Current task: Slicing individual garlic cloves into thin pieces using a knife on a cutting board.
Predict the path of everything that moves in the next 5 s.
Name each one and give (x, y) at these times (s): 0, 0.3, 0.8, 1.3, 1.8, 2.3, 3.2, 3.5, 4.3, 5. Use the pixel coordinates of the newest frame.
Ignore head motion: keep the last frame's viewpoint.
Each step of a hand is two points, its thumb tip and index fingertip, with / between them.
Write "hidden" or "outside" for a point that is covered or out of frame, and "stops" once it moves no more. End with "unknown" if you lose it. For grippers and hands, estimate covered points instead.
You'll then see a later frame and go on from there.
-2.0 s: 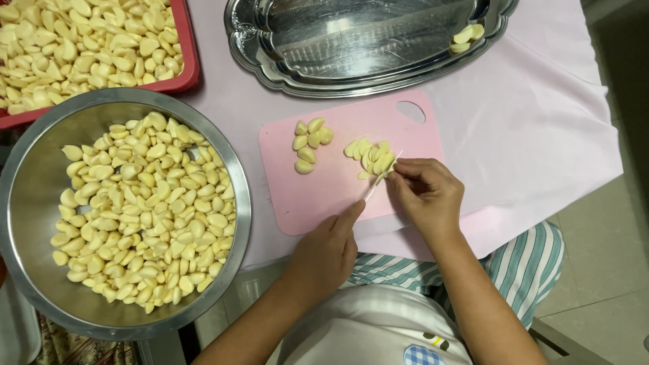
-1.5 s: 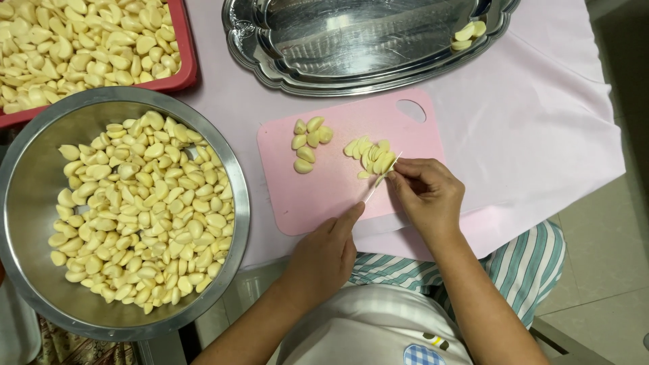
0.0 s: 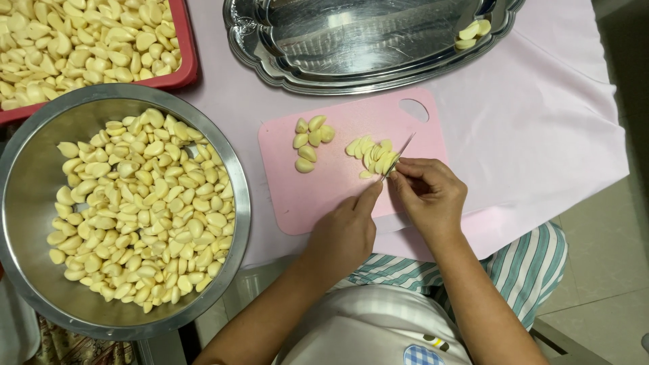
small paring knife: (382, 179) (367, 196) (367, 201) (370, 198) (374, 194) (377, 188) (363, 202) (367, 204) (372, 197) (376, 191)
left hand: (368, 213)/(380, 179) (353, 232)/(362, 201) (348, 241)/(358, 207) (351, 238)/(362, 206) (357, 233)/(367, 202) (365, 226)/(374, 195) (348, 234)/(359, 204) (349, 243)/(360, 210) (353, 236)/(365, 205) (366, 227)/(374, 198)

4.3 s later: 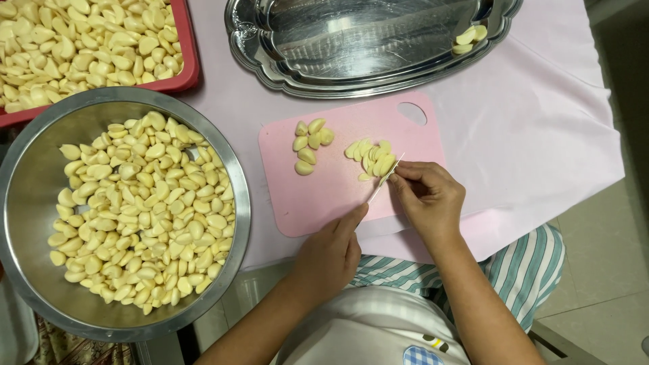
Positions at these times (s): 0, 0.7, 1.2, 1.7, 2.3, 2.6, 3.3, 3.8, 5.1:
small paring knife: (370, 199) (375, 192) (381, 183) (363, 204) (365, 207) (367, 205) (373, 196) (375, 193) (361, 195)
peeled garlic clove: (391, 171) (392, 170) (391, 170) (390, 172) (392, 172) (394, 172) (393, 171) (392, 172) (408, 163)
left hand: (352, 237)/(363, 207) (365, 228)/(373, 200) (369, 218)/(377, 187) (347, 237)/(358, 207) (348, 245)/(358, 213) (352, 241)/(362, 210) (358, 235)/(367, 203) (364, 229)/(372, 199) (335, 226)/(353, 201)
right hand: (392, 177)/(397, 172) (391, 174)/(397, 170) (392, 174)/(397, 170) (392, 177)/(395, 170) (393, 178)/(397, 172) (393, 177)/(397, 172) (393, 176)/(397, 172) (393, 175)/(398, 170) (404, 171)/(411, 158)

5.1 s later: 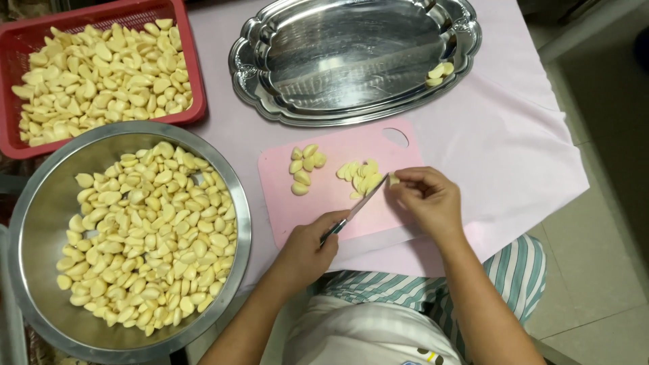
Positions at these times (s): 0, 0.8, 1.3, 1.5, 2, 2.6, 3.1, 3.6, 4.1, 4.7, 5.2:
small paring knife: (354, 211) (354, 208) (348, 217) (348, 217) (354, 211) (361, 207) (364, 208) (364, 207) (364, 209) (363, 210) (366, 205)
peeled garlic clove: (394, 180) (449, 77) stops
peeled garlic clove: (318, 159) (318, 159) (319, 160) (336, 158) (398, 185) (398, 187) (387, 190) stops
left hand: (331, 241)/(346, 217) (332, 236)/(348, 212) (332, 238)/(348, 214) (332, 239)/(348, 215) (335, 241)/(350, 215) (344, 238)/(356, 211) (349, 239)/(359, 213) (350, 239)/(360, 212) (351, 243)/(359, 215) (348, 246)/(357, 220) (356, 237)/(364, 213)
right hand: (392, 188)/(398, 176) (464, 69)/(463, 55) (321, 172)/(317, 154) (333, 173)/(331, 145) (408, 185)/(398, 172) (403, 194)/(399, 177) (385, 197)/(390, 186) (385, 196)/(389, 187) stops

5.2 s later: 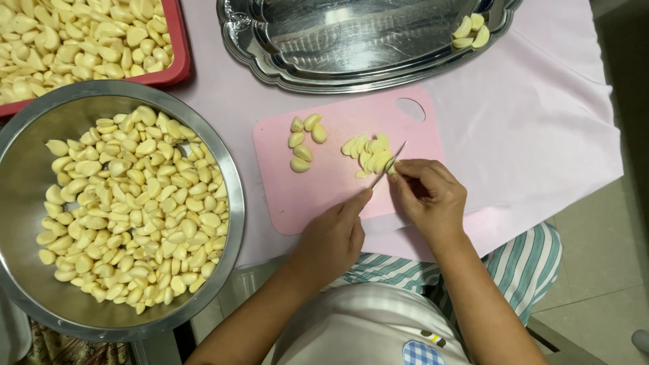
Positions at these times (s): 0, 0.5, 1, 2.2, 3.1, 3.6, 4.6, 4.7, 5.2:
small paring knife: (372, 186) (370, 192) (368, 195) (366, 197) (369, 193) (369, 197) (375, 189) (376, 186) (367, 194)
left hand: (360, 220)/(369, 194) (352, 229)/(364, 199) (350, 232)/(361, 204) (349, 234)/(359, 207) (354, 229)/(364, 199) (350, 234)/(361, 205) (358, 225)/(369, 197) (362, 221)/(371, 194) (349, 228)/(360, 201)

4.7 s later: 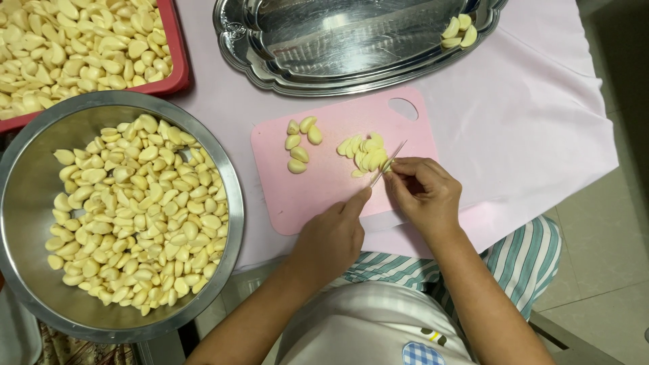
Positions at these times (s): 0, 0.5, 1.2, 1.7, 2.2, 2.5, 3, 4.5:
small paring knife: (371, 185) (363, 192) (363, 196) (367, 191) (369, 186) (361, 194) (357, 192) (360, 197)
left hand: (358, 218)/(366, 193) (346, 226)/(356, 199) (347, 233)/(358, 204) (351, 228)/(360, 201) (356, 221)/(366, 194) (344, 228)/(354, 201) (339, 225)/(352, 198) (345, 232)/(354, 205)
right hand: (388, 173)/(392, 170) (389, 175)/(392, 170) (389, 173)/(393, 170) (388, 174)/(392, 171) (388, 173)/(391, 171) (389, 173)/(392, 166) (401, 176)/(397, 160) (386, 177)/(393, 170)

